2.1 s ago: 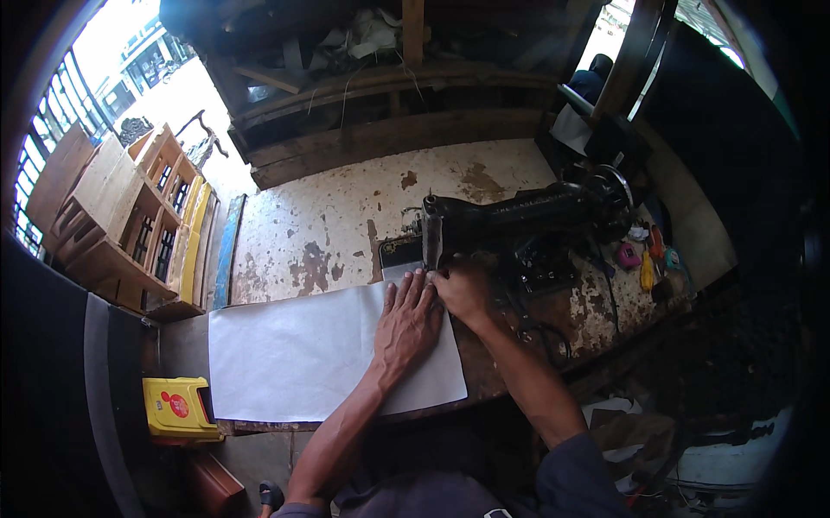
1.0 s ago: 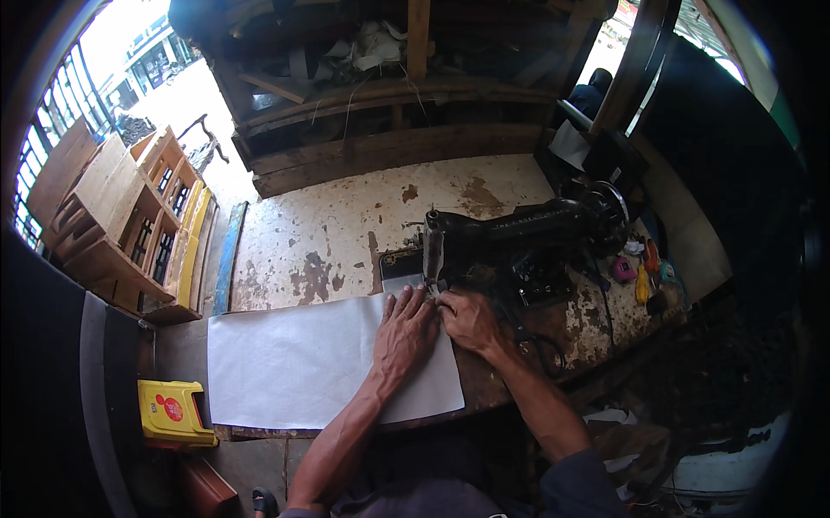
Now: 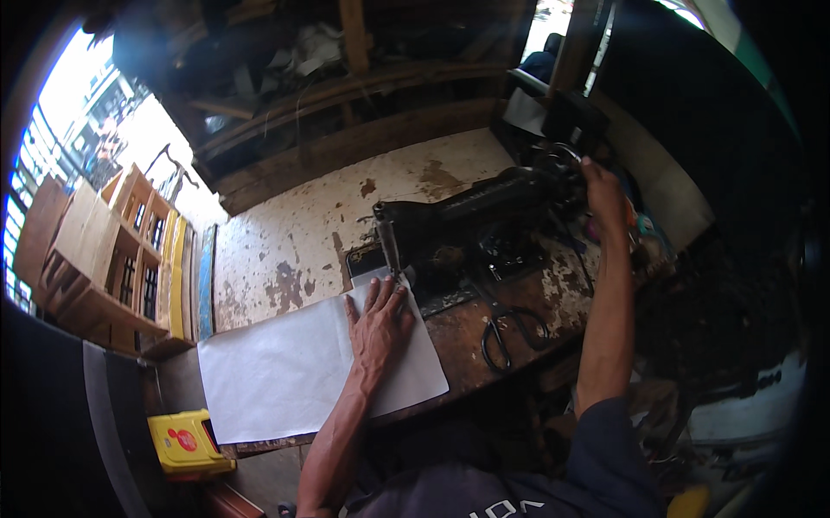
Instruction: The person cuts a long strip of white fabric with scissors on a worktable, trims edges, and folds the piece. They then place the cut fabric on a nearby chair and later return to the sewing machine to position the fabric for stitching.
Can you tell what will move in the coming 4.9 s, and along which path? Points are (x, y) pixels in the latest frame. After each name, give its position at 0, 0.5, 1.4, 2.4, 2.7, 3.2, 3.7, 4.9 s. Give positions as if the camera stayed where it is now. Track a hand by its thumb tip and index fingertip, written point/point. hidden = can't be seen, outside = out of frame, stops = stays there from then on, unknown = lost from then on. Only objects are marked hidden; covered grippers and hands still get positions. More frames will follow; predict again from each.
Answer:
left hand: (405, 314)/(401, 287) (418, 350)/(412, 324) (416, 386)/(414, 378) (416, 400)/(416, 389) (418, 403)/(421, 392) (417, 413)/(424, 393) (419, 411)/(424, 389) (423, 325)/(400, 291)
right hand: (586, 159)/(576, 165) (537, 347)/(530, 336) (456, 383)/(455, 369) (449, 414)/(438, 400) (454, 410)/(446, 393) (446, 415)/(441, 391) (445, 410)/(442, 388) (420, 253)/(415, 242)

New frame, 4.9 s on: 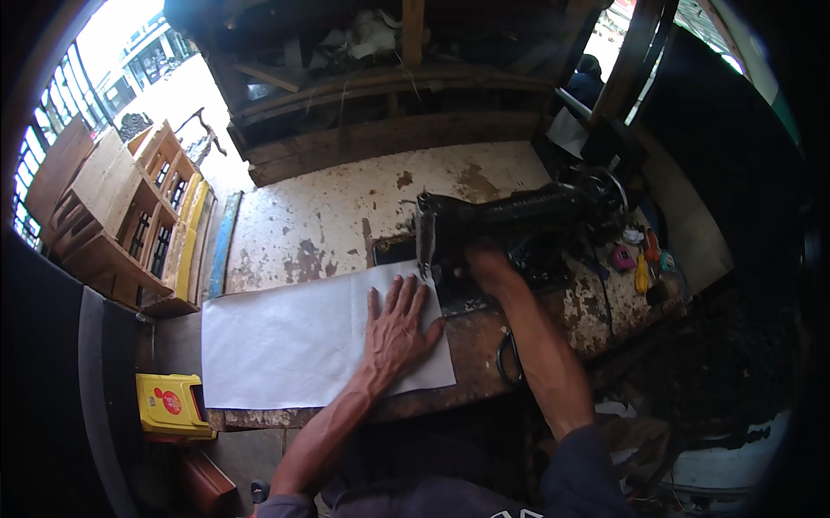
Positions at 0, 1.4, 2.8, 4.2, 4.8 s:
right hand: (448, 249)/(444, 238) (589, 152)/(600, 164) (429, 247)/(427, 222) (463, 304)/(460, 298) (459, 324)/(457, 318)

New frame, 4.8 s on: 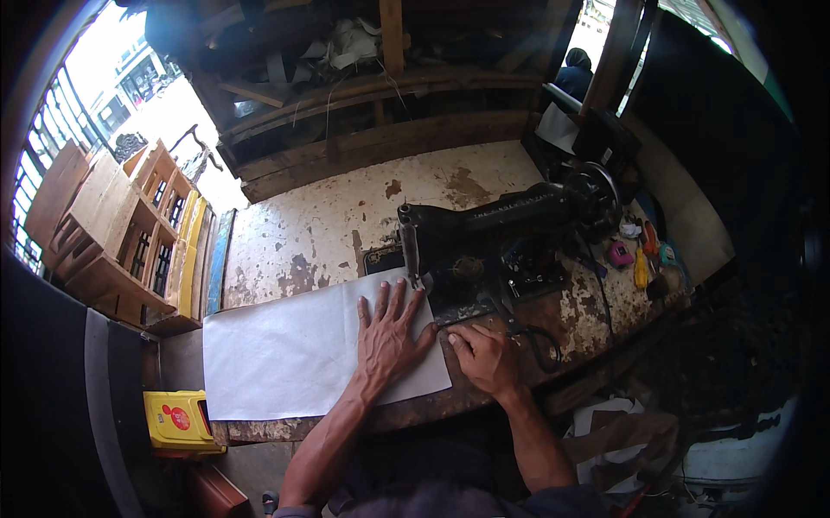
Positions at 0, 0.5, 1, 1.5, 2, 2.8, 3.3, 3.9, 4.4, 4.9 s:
white fabric piece: (323, 348) (328, 348) (324, 349) (327, 350) (329, 346) (331, 346) (330, 346) (330, 339) (327, 332) (321, 324)
left hand: (431, 327)/(416, 287) (429, 392)/(430, 368) (416, 375)/(419, 366) (417, 387)/(424, 373) (410, 401)/(420, 383) (416, 402)/(431, 384) (413, 410)/(432, 387) (412, 405)/(431, 379) (414, 397)/(429, 370) (414, 386)/(426, 358)
right hand: (454, 336)/(451, 330) (465, 387)/(461, 375) (439, 409)/(437, 393) (414, 430)/(425, 397) (427, 429)/(426, 399) (436, 429)/(434, 403) (437, 423)/(445, 386) (435, 415)/(445, 381) (435, 403)/(445, 372) (433, 392)/(442, 361)

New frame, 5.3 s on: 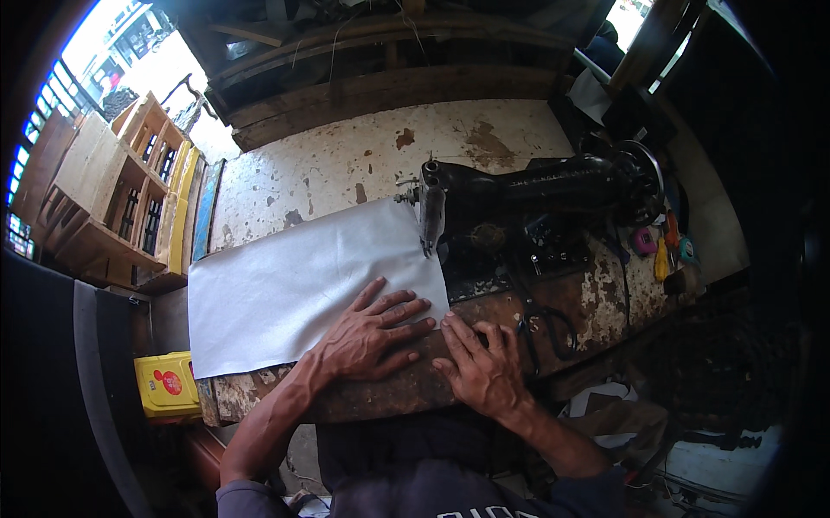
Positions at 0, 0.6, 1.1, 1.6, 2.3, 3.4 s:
white fabric piece: (319, 285) (318, 275) (316, 265) (312, 255) (310, 245) (306, 239)
left hand: (416, 355)/(432, 326) (414, 341)/(430, 313) (415, 329)/(429, 299) (411, 313)/(426, 283) (408, 299)/(422, 271) (407, 285)/(420, 257)
right hand: (438, 363)/(448, 329) (438, 346)/(444, 313) (439, 334)/(443, 301) (440, 319)/(442, 285) (441, 307)/(440, 274) (451, 248)/(449, 231)

